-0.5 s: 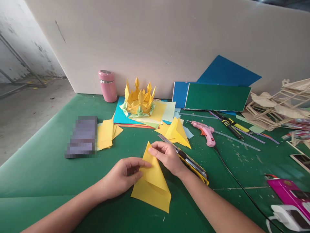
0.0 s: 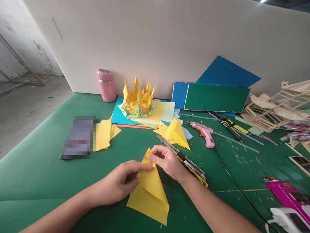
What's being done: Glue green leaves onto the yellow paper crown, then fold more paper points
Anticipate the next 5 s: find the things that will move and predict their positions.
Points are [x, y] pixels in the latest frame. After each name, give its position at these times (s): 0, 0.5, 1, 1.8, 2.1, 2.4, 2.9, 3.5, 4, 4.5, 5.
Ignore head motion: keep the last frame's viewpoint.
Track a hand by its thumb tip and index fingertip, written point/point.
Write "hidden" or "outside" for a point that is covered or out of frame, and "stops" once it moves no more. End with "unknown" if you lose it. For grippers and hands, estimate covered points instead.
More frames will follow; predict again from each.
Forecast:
yellow paper sheet with diagonal fold: [149, 191] [150, 193] [149, 196] [148, 171] [148, 175] [148, 173] [143, 169] [141, 174] [139, 176] stops
left hand: [139, 181]/[152, 169] [137, 182]/[153, 170] [134, 183]/[156, 167] [139, 171]/[147, 149] [145, 169]/[150, 152] [147, 169]/[149, 151] [131, 145]/[129, 134] [133, 145]/[131, 149] [130, 143]/[130, 148] stops
right hand: [146, 156]/[153, 160] [149, 152]/[151, 158] [148, 155]/[152, 158] [149, 153]/[149, 154] [148, 159]/[154, 169] [149, 159]/[156, 169] [152, 161]/[164, 170] [148, 167]/[156, 175] [147, 168]/[152, 177] [146, 169]/[151, 179] [145, 168]/[148, 179]

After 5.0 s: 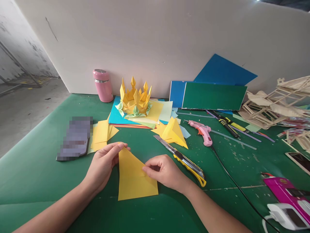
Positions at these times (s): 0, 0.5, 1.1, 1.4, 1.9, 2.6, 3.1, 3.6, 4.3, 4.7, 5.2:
yellow paper sheet with diagonal fold: [134, 176] [134, 176] [138, 181] [141, 186] [143, 182] [145, 174] [145, 173] [144, 172] [145, 174] [148, 184] [134, 161]
left hand: [126, 142]/[126, 147] [123, 141]/[124, 145] [138, 154]/[136, 159] [143, 161]/[140, 165] [142, 158]/[138, 165] [140, 165]/[139, 154] [140, 165]/[142, 152] [140, 165]/[143, 151] [140, 166]/[143, 149] [143, 174]/[148, 152] [129, 149]/[127, 131]
right hand: [142, 169]/[146, 179] [142, 169]/[146, 179] [142, 169]/[144, 176] [142, 167]/[151, 177] [143, 162]/[152, 173] [145, 154]/[149, 165] [145, 155]/[147, 164] [144, 155]/[146, 163] [144, 156]/[147, 165] [146, 153]/[150, 163] [149, 156]/[154, 166]

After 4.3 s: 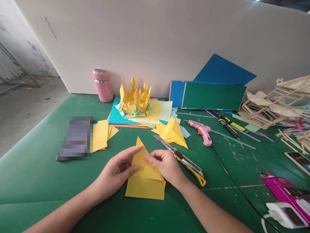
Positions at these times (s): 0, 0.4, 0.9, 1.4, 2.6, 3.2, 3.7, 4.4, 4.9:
yellow paper sheet with diagonal fold: [145, 173] [148, 184] [134, 161] [139, 153] [139, 164] [139, 163] [141, 161] stops
left hand: [140, 166]/[143, 149] [143, 174]/[148, 152] [129, 149]/[127, 131] [126, 145]/[120, 125] [135, 160]/[138, 161] [129, 155]/[134, 157] [134, 163]/[140, 159] [131, 163]/[144, 167] [131, 163]/[143, 165]
right hand: [144, 156]/[147, 164] [146, 152]/[150, 162] [149, 156]/[154, 166] [162, 158]/[151, 147] [145, 174]/[140, 177] [143, 166]/[145, 170] [148, 160]/[145, 155] [148, 159]/[146, 164] [155, 166]/[145, 170]

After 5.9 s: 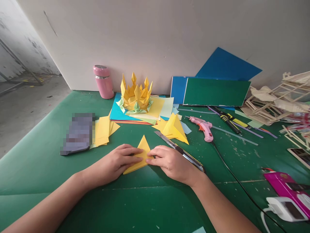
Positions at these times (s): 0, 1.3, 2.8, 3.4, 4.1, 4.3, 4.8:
yellow and black utility knife: [183, 152] [183, 152] [168, 155] [172, 156] [173, 154] [174, 154] [174, 156]
left hand: [133, 160]/[146, 161] [134, 164]/[145, 163] [134, 167]/[139, 169] [134, 158]/[141, 162] [136, 160]/[144, 159] [133, 159]/[144, 158] [131, 158]/[145, 158]
right hand: [155, 160]/[145, 163] [142, 168]/[136, 172] [168, 158]/[161, 151] [162, 159]/[152, 157] [165, 156]/[155, 158] [165, 157]/[155, 158] [166, 159]/[155, 159]

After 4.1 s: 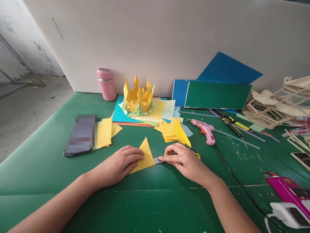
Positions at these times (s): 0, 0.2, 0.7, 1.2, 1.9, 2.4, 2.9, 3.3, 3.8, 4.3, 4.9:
yellow paper sheet with diagonal fold: [145, 158] [145, 158] [144, 159] [145, 159] [144, 160] [144, 159] [144, 159] [144, 160] [140, 161] [149, 165] [165, 135]
yellow and black utility knife: [175, 156] [176, 156] [176, 158] [175, 161] [172, 162] [169, 164] [164, 166] [157, 172] [176, 149] [175, 155] [175, 155]
yellow paper offcut strip: hidden hidden hidden hidden hidden hidden hidden hidden [148, 165] [140, 167] [111, 132]
left hand: [138, 162]/[146, 161] [136, 160]/[147, 160] [134, 160]/[147, 160] [135, 160]/[147, 160] [135, 160]/[147, 161] [133, 158]/[145, 161] [133, 158]/[145, 163] [134, 158]/[145, 162] [137, 180]/[144, 156] [137, 164]/[145, 161] [111, 134]/[115, 133]
right hand: [167, 159]/[157, 160] [167, 159]/[157, 160] [168, 161]/[158, 161] [165, 164]/[154, 164] [161, 166]/[152, 167] [158, 167]/[150, 169] [153, 169]/[144, 172] [154, 173]/[143, 176] [174, 150]/[170, 151] [159, 168]/[146, 150] [176, 146]/[175, 142]

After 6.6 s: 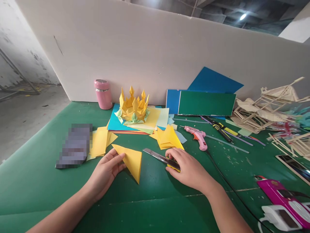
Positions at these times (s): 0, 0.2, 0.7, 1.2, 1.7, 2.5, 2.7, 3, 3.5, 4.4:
yellow paper sheet with diagonal fold: [132, 161] [131, 161] [128, 163] [125, 172] [124, 171] [126, 168] [133, 168] [138, 164] [135, 170] [136, 166]
yellow and black utility knife: [170, 162] [171, 157] [189, 151] [191, 156] stops
left hand: [125, 151]/[127, 150] [126, 152]/[127, 150] [121, 148]/[127, 147] [122, 151]/[127, 147] [124, 150]/[126, 149] [125, 150]/[128, 153] [129, 153]/[128, 153] [136, 160]/[134, 148] [137, 161]/[134, 153] [131, 155]/[122, 147]
right hand: [169, 166]/[167, 161] [172, 158]/[170, 154] [185, 145]/[186, 145] [137, 177]/[143, 173] [209, 144]/[206, 140] [135, 179]/[139, 169] [138, 167]/[142, 165] [150, 157]/[153, 159] [144, 179]/[137, 170] [142, 188]/[135, 162]

